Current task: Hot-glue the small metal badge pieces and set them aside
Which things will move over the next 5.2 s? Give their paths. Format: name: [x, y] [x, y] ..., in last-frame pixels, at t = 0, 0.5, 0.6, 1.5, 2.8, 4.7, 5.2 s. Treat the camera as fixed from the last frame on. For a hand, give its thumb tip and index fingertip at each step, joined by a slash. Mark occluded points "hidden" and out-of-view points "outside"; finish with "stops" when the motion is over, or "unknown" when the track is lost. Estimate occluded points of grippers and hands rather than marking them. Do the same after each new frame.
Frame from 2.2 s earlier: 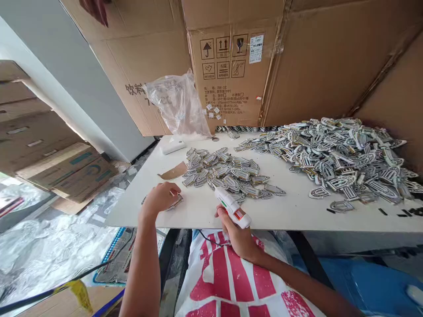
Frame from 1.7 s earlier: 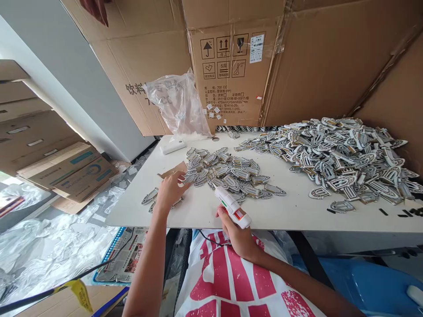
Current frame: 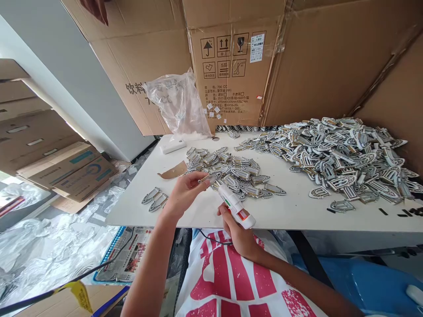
small pointed metal badge: [208, 178] [210, 180] [210, 180] [207, 178] [211, 173] [209, 192] [210, 193]

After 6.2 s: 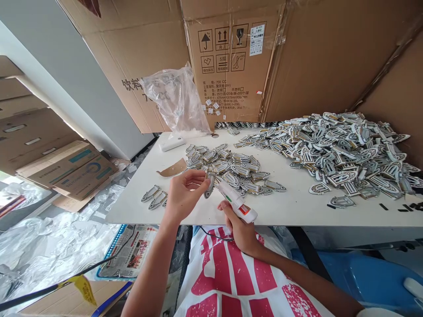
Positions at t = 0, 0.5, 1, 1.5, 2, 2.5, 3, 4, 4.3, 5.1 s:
white hot glue gun: [237, 203] [234, 202] [247, 200] [247, 200] [244, 199] stops
small pointed metal badge: [210, 187] [206, 178] [220, 194] [221, 196] stops
left hand: [211, 182]/[209, 176] [207, 179]/[207, 174] [222, 188]/[220, 180] [223, 190]/[223, 187] [214, 187]/[216, 189] [202, 180]/[201, 189] [213, 184]/[212, 189] [214, 182]/[211, 188] [204, 177]/[205, 186] [213, 185]/[208, 188]
right hand: [223, 200]/[221, 211] [220, 202]/[216, 204] [230, 199]/[224, 213] [225, 197]/[227, 213] [223, 198]/[224, 213] [225, 198]/[228, 215] [225, 197]/[224, 209] stops

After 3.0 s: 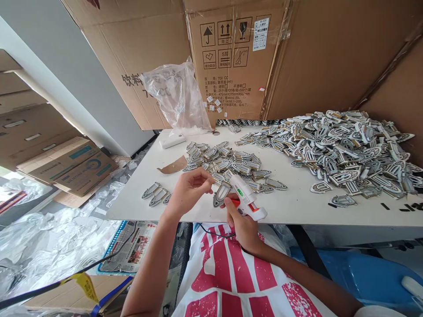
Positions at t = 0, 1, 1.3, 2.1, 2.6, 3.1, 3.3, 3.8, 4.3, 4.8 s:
left hand: [214, 182]/[213, 186] [215, 179]/[213, 185] [205, 174]/[206, 183] [215, 182]/[209, 185] [193, 170]/[189, 190] [193, 182]/[189, 188] [195, 175]/[195, 182] [194, 170]/[193, 182] [188, 181]/[180, 199] [218, 196]/[215, 197]

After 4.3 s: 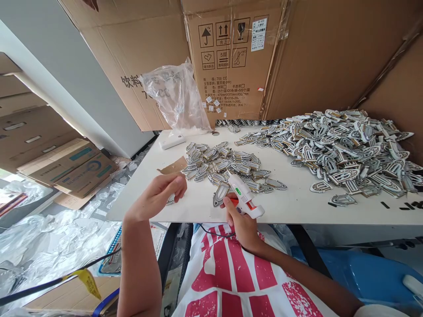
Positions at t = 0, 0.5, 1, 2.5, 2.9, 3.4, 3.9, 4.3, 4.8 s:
small pointed metal badge: [221, 194] [218, 197] [177, 175] hidden hidden [169, 185] stops
small pointed metal badge: hidden hidden hidden hidden [205, 169] [214, 177] [215, 179] [214, 178] [214, 172]
left hand: [186, 182]/[179, 200] [217, 197]/[214, 198] [177, 173]/[178, 172] [192, 177]/[189, 172] [205, 174]/[203, 166] [214, 179]/[210, 176] [215, 181]/[211, 178] [216, 181]/[211, 178] [210, 178]/[213, 178]
right hand: [226, 196]/[225, 203] [223, 197]/[223, 207] [227, 196]/[223, 201] [226, 196]/[224, 201] [225, 197]/[222, 205] [224, 198]/[221, 210] [225, 197]/[224, 211] [224, 198]/[224, 212] [224, 195]/[217, 199]

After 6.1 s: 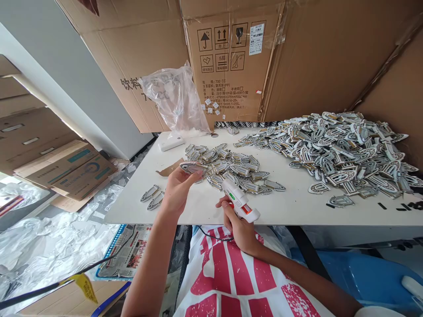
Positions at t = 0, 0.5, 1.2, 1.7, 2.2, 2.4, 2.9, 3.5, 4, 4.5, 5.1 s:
small pointed metal badge: [192, 167] [205, 183] [207, 188] [208, 188] [207, 185] [205, 181] [188, 189] [193, 199] stops
small pointed metal badge: hidden hidden hidden hidden hidden hidden hidden hidden [199, 178] [206, 170] [203, 168]
left hand: [204, 170]/[202, 168] [211, 177]/[207, 170] [213, 180]/[210, 173] [214, 180]/[210, 173] [212, 181]/[208, 174] [210, 180]/[208, 174] [192, 182]/[192, 179] [193, 192]/[196, 191] [202, 179]/[204, 175] [206, 176]/[204, 173] [205, 170]/[204, 166]
right hand: [223, 199]/[221, 207] [222, 200]/[219, 211] [221, 200]/[220, 214] [220, 201]/[223, 218] [221, 199]/[217, 205] [219, 200]/[217, 204] [222, 201]/[221, 202] [222, 200]/[221, 205] [222, 199]/[222, 206] stops

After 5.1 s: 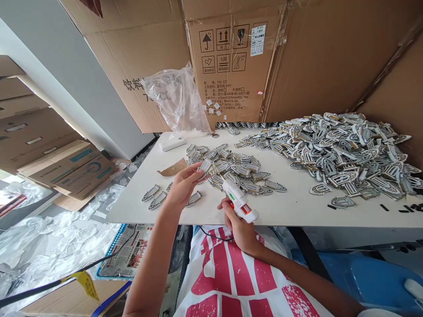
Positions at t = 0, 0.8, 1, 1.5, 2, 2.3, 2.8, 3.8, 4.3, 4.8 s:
small pointed metal badge: [204, 168] [206, 171] [207, 175] [210, 178] [212, 178] [211, 174] [209, 176] [197, 172] [208, 184] [209, 186]
left hand: [207, 170]/[205, 166] [208, 172]/[203, 173] [213, 176]/[205, 178] [215, 179]/[208, 182] [215, 180]/[208, 182] [213, 179]/[208, 180] [211, 178]/[207, 180] [208, 172]/[201, 169] [214, 178]/[211, 171] [214, 180]/[211, 172]

